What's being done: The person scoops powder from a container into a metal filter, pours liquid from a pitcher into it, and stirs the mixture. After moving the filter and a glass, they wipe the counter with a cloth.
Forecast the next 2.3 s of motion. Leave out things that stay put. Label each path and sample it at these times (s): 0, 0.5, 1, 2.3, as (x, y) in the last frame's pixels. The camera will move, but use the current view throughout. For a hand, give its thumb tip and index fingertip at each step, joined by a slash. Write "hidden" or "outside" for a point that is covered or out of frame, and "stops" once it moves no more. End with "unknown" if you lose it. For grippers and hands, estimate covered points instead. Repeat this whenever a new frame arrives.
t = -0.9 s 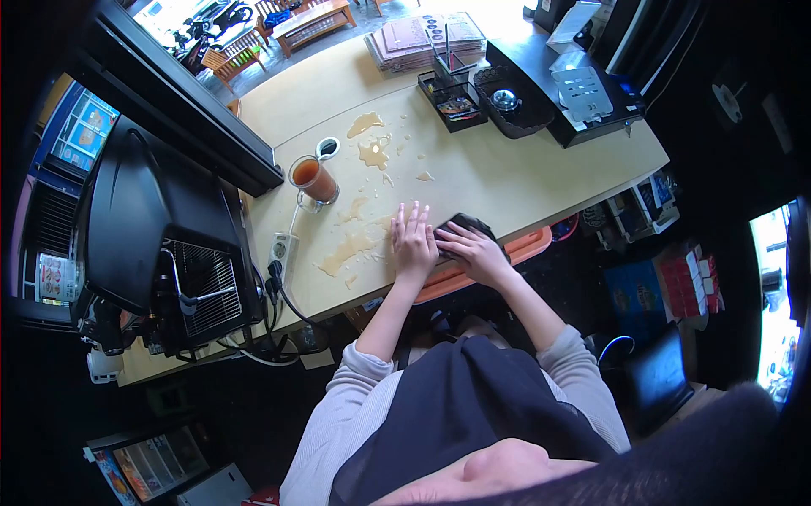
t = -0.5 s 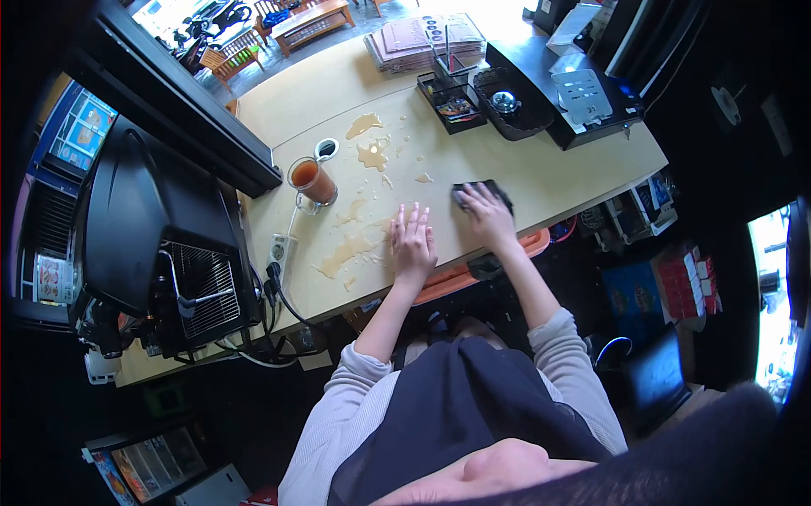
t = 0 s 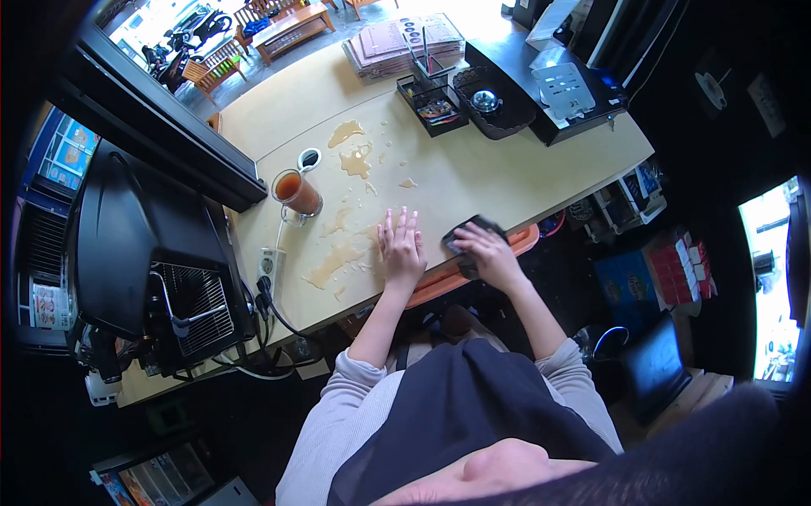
dark wiping cloth: (474, 237) (448, 224) (526, 185) (421, 153)
left hand: (416, 229)/(413, 210) (415, 230)/(412, 210) (414, 230)/(412, 211) (380, 186)/(371, 168)
right hand: (471, 247)/(459, 239) (436, 241)/(420, 224) (513, 194)/(509, 177) (413, 167)/(400, 153)

